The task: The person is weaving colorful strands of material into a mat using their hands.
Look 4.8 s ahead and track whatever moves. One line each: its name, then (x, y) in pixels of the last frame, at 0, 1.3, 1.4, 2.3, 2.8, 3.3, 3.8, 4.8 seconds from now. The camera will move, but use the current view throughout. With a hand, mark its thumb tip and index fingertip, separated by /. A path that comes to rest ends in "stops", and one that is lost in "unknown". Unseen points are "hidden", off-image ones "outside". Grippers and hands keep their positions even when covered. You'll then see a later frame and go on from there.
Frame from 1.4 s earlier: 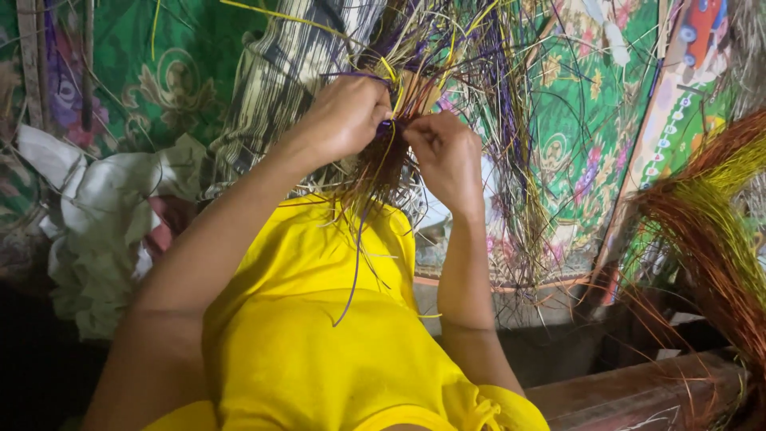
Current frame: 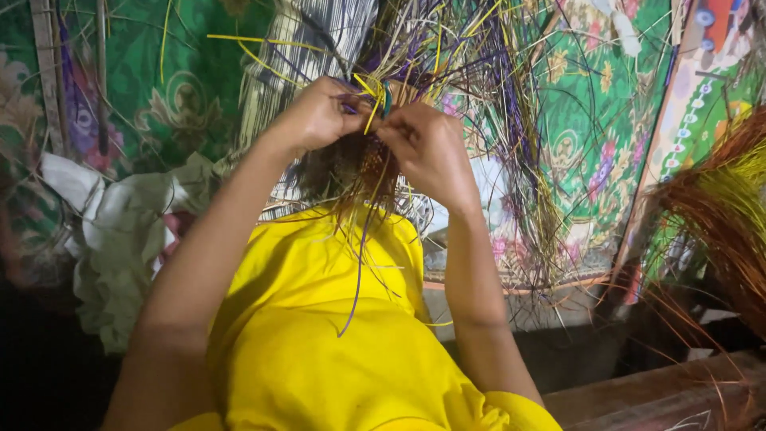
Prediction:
left hand: (364, 122)/(365, 114) (379, 131)/(369, 129) (378, 128)/(368, 129) (380, 118)/(371, 116) (376, 132)/(360, 129) (373, 130)/(369, 117) (374, 125)/(362, 117) (371, 132)/(364, 131)
right hand: (387, 134)/(384, 129) (411, 139)/(409, 140) (410, 137)/(410, 138) (403, 135)/(408, 133) (404, 140)/(417, 127) (401, 139)/(413, 125) (383, 149)/(377, 137) (395, 76)/(392, 69)

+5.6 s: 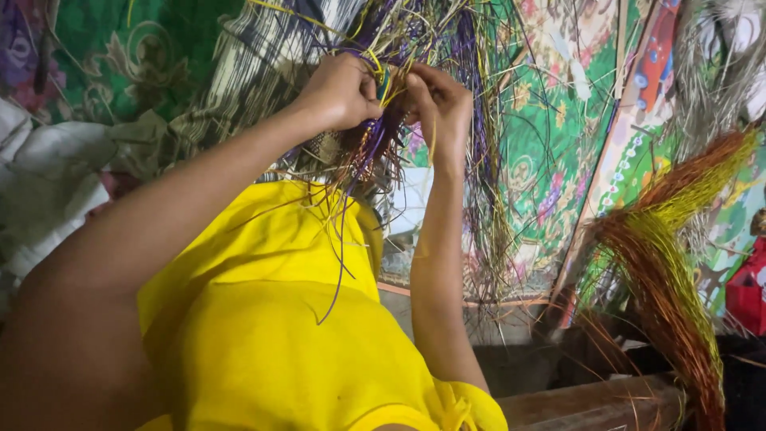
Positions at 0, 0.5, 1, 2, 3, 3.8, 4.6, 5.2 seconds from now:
colorful straw weaving on a wooden form: (376, 125) (371, 121) (378, 126) (390, 150) (381, 141) (377, 140) (370, 142) (388, 152)
left hand: (371, 110)/(365, 110) (366, 104)/(363, 108) (358, 112)/(358, 110) (385, 146)/(372, 135) (357, 142)/(351, 118) (362, 138)/(350, 127) (345, 139)/(338, 126) (374, 147)/(361, 138)
right hand: (408, 84)/(415, 67) (383, 146)/(391, 137) (356, 168)/(361, 158) (516, 81)/(524, 78) (381, 162)/(386, 154) (385, 155)/(389, 138) (379, 142)/(382, 146) (437, 52)/(444, 41)

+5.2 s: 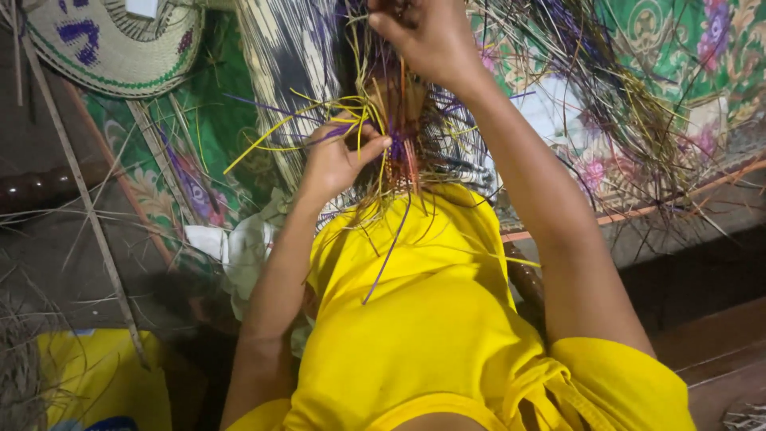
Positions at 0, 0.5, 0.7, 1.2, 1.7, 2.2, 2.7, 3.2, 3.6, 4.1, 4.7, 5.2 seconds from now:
left hand: (386, 143)/(371, 143) (377, 142)/(367, 143) (377, 140)/(368, 139) (370, 135)/(371, 135) (374, 136)/(368, 131) (375, 136)/(374, 127) (378, 138)/(377, 133) (371, 137)/(376, 131) (378, 148)/(383, 143) (374, 144)/(376, 139) stops
right hand: (378, 19)/(380, 1) (415, 130)/(409, 120) (399, 141)/(398, 123) (408, 142)/(412, 134) (418, 136)/(417, 133) (421, 129)/(421, 127) (421, 129)/(421, 126) (418, 133)/(419, 130) (420, 137)/(422, 136) (432, 141)/(423, 133) (414, 133)/(413, 136) (416, 130)/(416, 135)

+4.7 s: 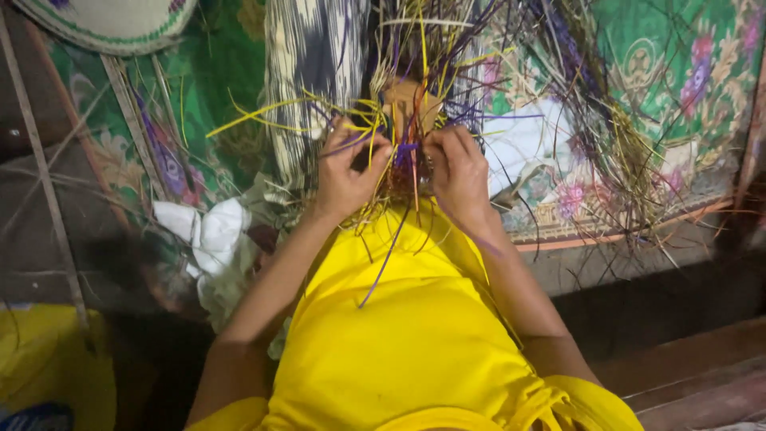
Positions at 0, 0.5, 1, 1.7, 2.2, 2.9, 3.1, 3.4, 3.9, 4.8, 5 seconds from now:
colorful straw weaving on a wooden form: (407, 141) (407, 146) (402, 143) (397, 146) (398, 143) (399, 146) (398, 144) (390, 145) (398, 145) (400, 141) (402, 140)
left hand: (389, 152)/(388, 149) (387, 149)/(387, 149) (394, 145)/(382, 143) (396, 146)/(380, 140) (391, 149)/(379, 153) (396, 150)/(382, 149) (401, 147)/(389, 146) stops
right hand: (427, 145)/(426, 148) (428, 142)/(428, 147) (433, 139)/(429, 142) (398, 132)/(392, 136) (420, 118)/(415, 106) (439, 97)/(453, 94) (428, 107)/(420, 95) (403, 100)/(396, 100) (382, 218)/(379, 218) (393, 167)/(404, 161) (400, 168)/(407, 169)

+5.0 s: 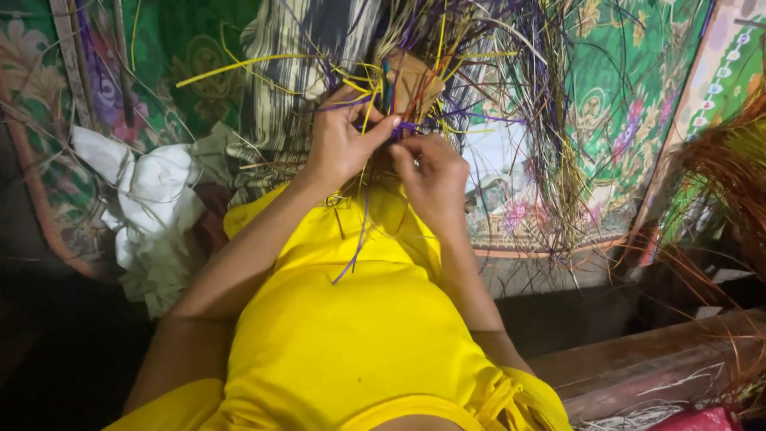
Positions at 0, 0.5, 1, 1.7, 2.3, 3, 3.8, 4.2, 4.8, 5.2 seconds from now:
left hand: (398, 123)/(381, 122) (399, 132)/(379, 127) (396, 133)/(382, 125) (393, 125)/(376, 125) (395, 128)/(379, 126) (399, 123)/(376, 118) (396, 127)/(374, 121) (391, 131)/(372, 123) (393, 121)/(369, 97) (397, 119)/(364, 95)
right hand: (394, 148)/(400, 150) (456, 106)/(452, 104) (415, 129)/(420, 119) (422, 101)/(425, 90) (400, 124)/(391, 136) (396, 165)/(386, 160) (393, 143)/(399, 130) (412, 116)/(405, 118) (457, 85)/(461, 69) (427, 130)/(430, 125)

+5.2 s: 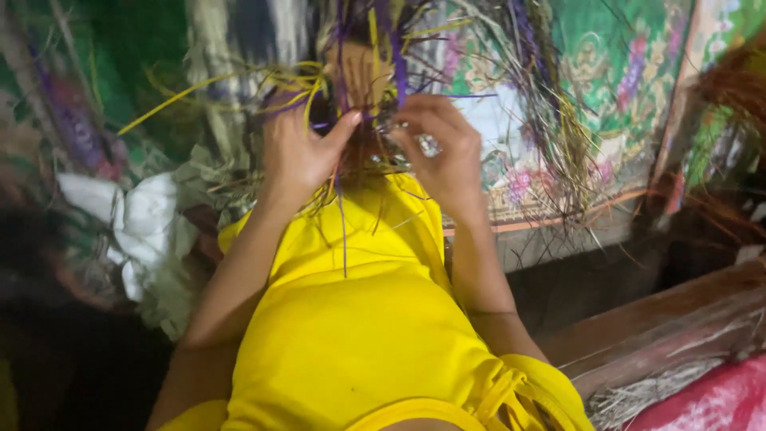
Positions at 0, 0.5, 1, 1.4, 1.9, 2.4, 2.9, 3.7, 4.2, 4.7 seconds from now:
colorful straw weaving on a wooden form: (361, 113) (347, 123) (350, 127) stops
left hand: (363, 119)/(327, 98) (355, 125)/(328, 104) (359, 124)/(322, 121) (359, 125)/(324, 121) (359, 121)/(327, 121) (360, 122)/(326, 121) (363, 132)/(326, 116) (361, 126)/(335, 102) (368, 128)/(339, 112) (359, 128)/(341, 129)
right hand: (391, 128)/(393, 122) (365, 99)/(364, 87) (388, 130)/(390, 111) (375, 126)/(370, 128) (385, 124)/(385, 122) (382, 118)/(378, 112) (345, 177)/(339, 181) (360, 158)/(362, 133) (375, 95)/(376, 104) (367, 108)/(364, 93)

